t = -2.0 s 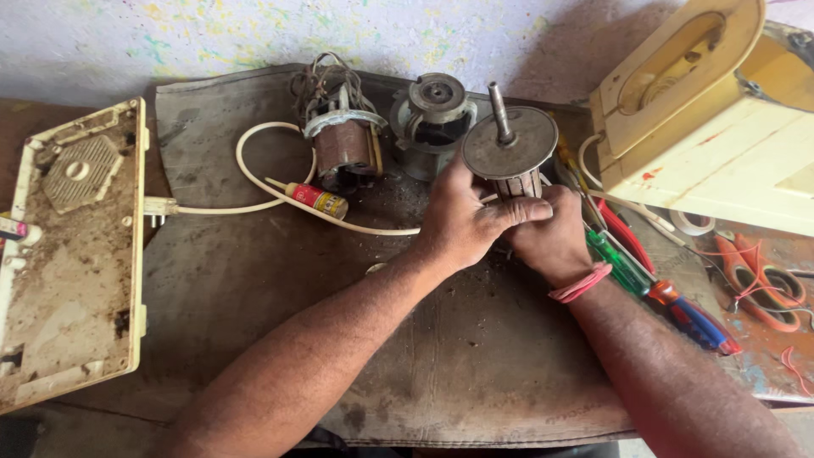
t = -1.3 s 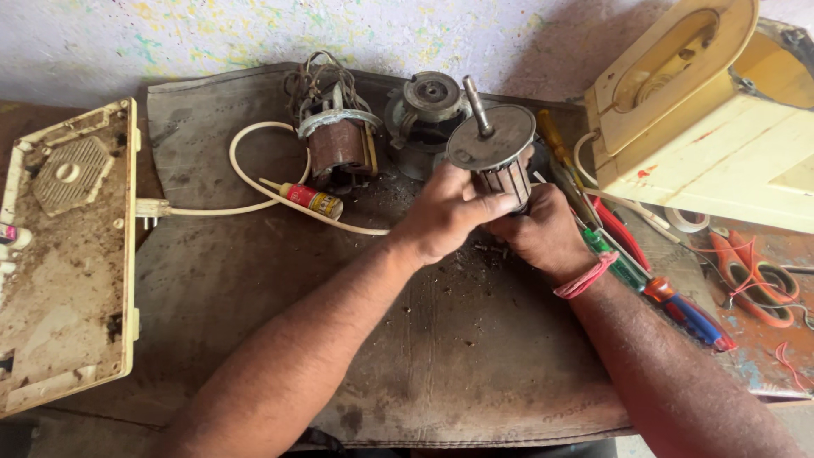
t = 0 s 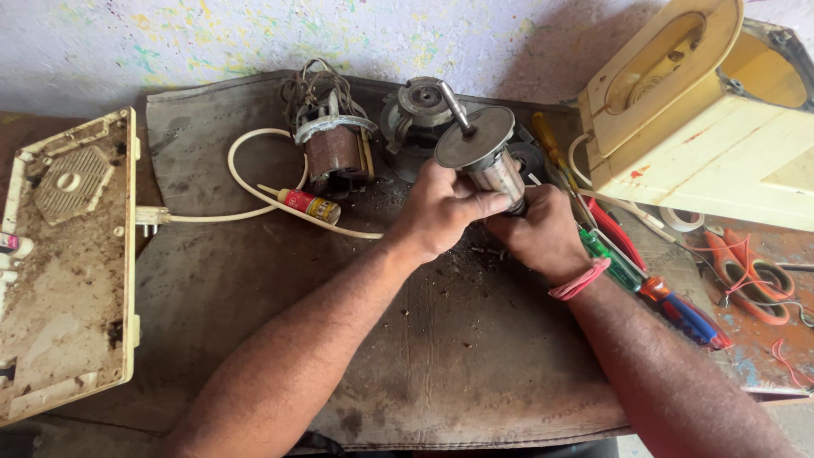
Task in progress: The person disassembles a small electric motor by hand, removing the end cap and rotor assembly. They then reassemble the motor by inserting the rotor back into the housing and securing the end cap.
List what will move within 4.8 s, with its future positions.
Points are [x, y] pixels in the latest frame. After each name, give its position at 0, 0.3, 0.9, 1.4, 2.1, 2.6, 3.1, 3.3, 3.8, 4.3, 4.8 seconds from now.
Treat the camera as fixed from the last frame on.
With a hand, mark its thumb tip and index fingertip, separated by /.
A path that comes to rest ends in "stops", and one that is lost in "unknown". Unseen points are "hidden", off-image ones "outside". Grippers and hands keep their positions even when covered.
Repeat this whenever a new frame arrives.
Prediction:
metal motor rotor with fan disc: [486, 158] [472, 161] [444, 137] [441, 134] [441, 135] [440, 137] [441, 136] [441, 135] [437, 134] [441, 133] [459, 139]
small piece of green-backed sandpaper: hidden hidden [530, 199] [529, 224] [529, 224] [527, 222] [531, 179] [516, 188] [500, 194] [492, 192] hidden
left hand: [509, 200]/[503, 155] [517, 192]/[494, 138] [476, 151]/[463, 148] [472, 150]/[455, 136] [473, 149]/[455, 131] [475, 150]/[455, 129] [468, 144]/[459, 139] [470, 146]/[461, 142] [467, 143]/[452, 132] [480, 154]/[456, 131] [494, 170]/[473, 136]
right hand: [490, 219]/[492, 216] [485, 217]/[496, 210] [511, 187]/[524, 153] [533, 169]/[543, 157] [535, 233]/[527, 197] [534, 227]/[522, 207] [543, 176]/[555, 171] [529, 186]/[539, 177] [502, 210]/[500, 187] [489, 210]/[494, 183] [488, 200]/[480, 191]

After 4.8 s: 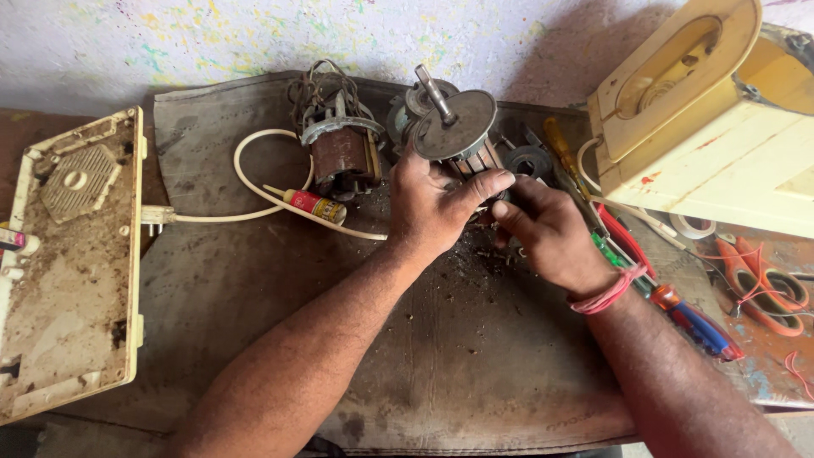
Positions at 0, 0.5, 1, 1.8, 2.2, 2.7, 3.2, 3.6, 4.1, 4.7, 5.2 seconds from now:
metal motor rotor with fan disc: [466, 145] [493, 161] [505, 166] [507, 167] [513, 165] [507, 161] [502, 160] [508, 163] [501, 158] [490, 160] [504, 162]
left hand: [501, 177]/[480, 142] [520, 210]/[499, 147] [529, 215]/[504, 142] [538, 220]/[507, 147] [535, 212]/[503, 139] [534, 209]/[491, 138] [529, 206]/[490, 140] [526, 212]/[498, 139] [525, 205]/[495, 140] [520, 205]/[513, 150] [501, 215]/[518, 158]
right hand: [495, 206]/[486, 197] [489, 236]/[486, 230] [492, 225]/[480, 208] [501, 218]/[495, 212] [489, 217]/[486, 207] [492, 218]/[487, 212] [494, 219]/[491, 207] [485, 219]/[479, 204] [485, 219]/[484, 208] [487, 225]/[486, 212] [484, 234]/[482, 222]

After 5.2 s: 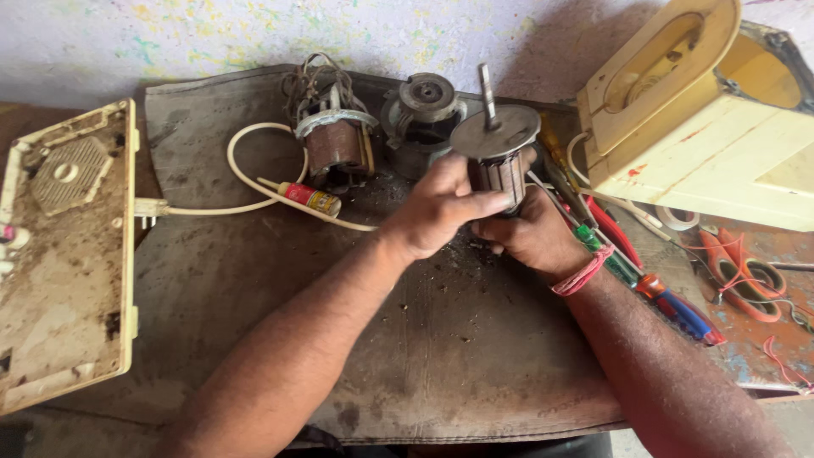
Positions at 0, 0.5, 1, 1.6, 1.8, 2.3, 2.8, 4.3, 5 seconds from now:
metal motor rotor with fan disc: [499, 155] [498, 156] [499, 157] [491, 156] [494, 155] [493, 155] [425, 130] [436, 131] [433, 131]
small piece of green-backed sandpaper: hidden hidden hidden hidden hidden hidden [538, 187] [511, 185] [532, 186]
left hand: [497, 206]/[513, 150] [493, 197]/[512, 154] [501, 197]/[515, 156] [525, 198]/[500, 139] [499, 196]/[512, 148] [501, 196]/[516, 158] [453, 133]/[435, 124] [463, 138]/[449, 127] [464, 149]/[443, 119]
right hand: [479, 228]/[477, 215] [477, 229]/[478, 219] [481, 231]/[479, 215] [484, 222]/[484, 202] [477, 228]/[478, 220] [476, 230]/[477, 219] [499, 201]/[517, 170] [501, 199]/[510, 179] [542, 184]/[545, 179]

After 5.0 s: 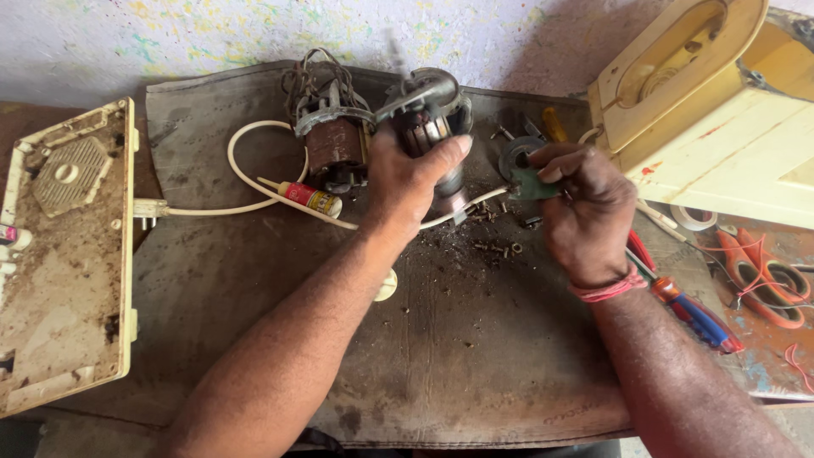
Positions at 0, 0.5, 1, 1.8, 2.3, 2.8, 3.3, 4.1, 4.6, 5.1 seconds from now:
metal motor rotor with fan disc: [427, 130] [452, 208] [448, 233] [448, 233] [451, 222] [453, 213] [451, 207] [447, 127] stops
small piece of green-backed sandpaper: [533, 184] [552, 169] [525, 188] [569, 159] [592, 146] [560, 170] [539, 172] [565, 170] [578, 122] [572, 146]
left hand: [461, 147]/[441, 116] [466, 228]/[433, 217] [492, 164]/[483, 144] [516, 198]/[502, 194] [521, 189]/[535, 170] [481, 232]/[419, 162] [461, 230]/[419, 157] [456, 135]/[414, 79] [463, 143]/[417, 80] [464, 137]/[416, 77]
right hand: [544, 183]/[546, 178] [566, 168]/[576, 172] [552, 197]/[539, 183] [592, 163]/[596, 161] [600, 155]/[621, 126] [582, 166]/[576, 153] [545, 167]/[558, 161] [555, 173]/[569, 165] [628, 122]/[627, 119] [735, 129]/[739, 134]

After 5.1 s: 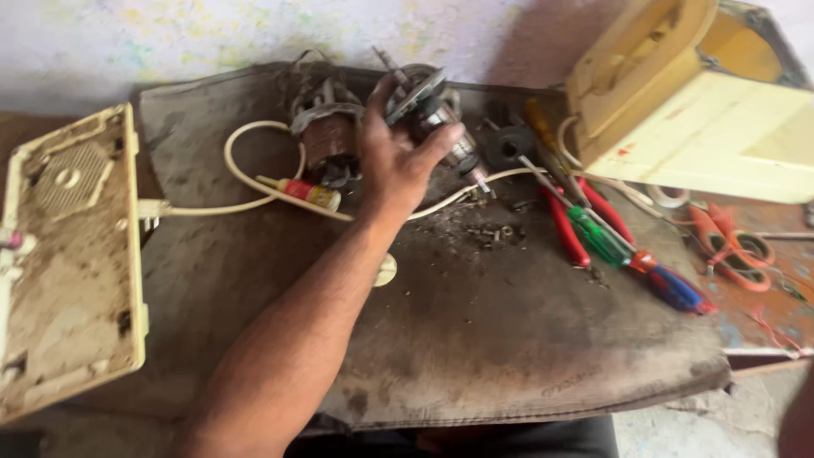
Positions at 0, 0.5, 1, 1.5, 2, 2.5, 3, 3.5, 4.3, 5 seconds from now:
metal motor rotor with fan disc: [435, 121] [434, 123] [426, 127] [428, 125] [435, 122] [457, 135] [486, 159] [495, 160] [500, 145] [493, 148]
small piece of green-backed sandpaper: [553, 138] [548, 159] [499, 168] [490, 171] [488, 173] hidden hidden hidden hidden hidden
left hand: [452, 132]/[405, 77] [448, 129]/[413, 77] [437, 128]/[400, 88] [443, 130]/[407, 91] [458, 137]/[423, 91] [482, 157]/[434, 83] [503, 197]/[469, 110] [529, 217]/[445, 81] [497, 183]/[507, 149] [520, 195]/[495, 123]
right hand: [697, 117]/[701, 121] [572, 167]/[584, 156] [519, 163]/[509, 144] [500, 181]/[491, 172] [483, 188]/[494, 167] [471, 193]/[484, 161] [472, 210]/[461, 196] [482, 199]/[473, 183] [476, 219]/[474, 211] [475, 212]/[475, 210]

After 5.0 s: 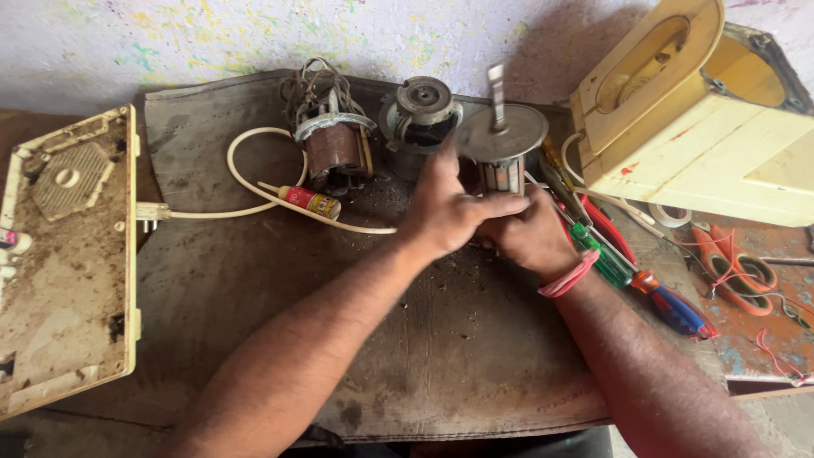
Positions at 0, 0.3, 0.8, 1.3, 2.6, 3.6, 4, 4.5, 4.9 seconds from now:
left hand: [526, 204]/[504, 131] [524, 204]/[525, 169] [521, 197]/[515, 158] [519, 195]/[519, 151] [522, 205]/[520, 173] [516, 200]/[506, 146] [496, 198]/[511, 160] [498, 202]/[516, 170] [510, 204]/[526, 160]

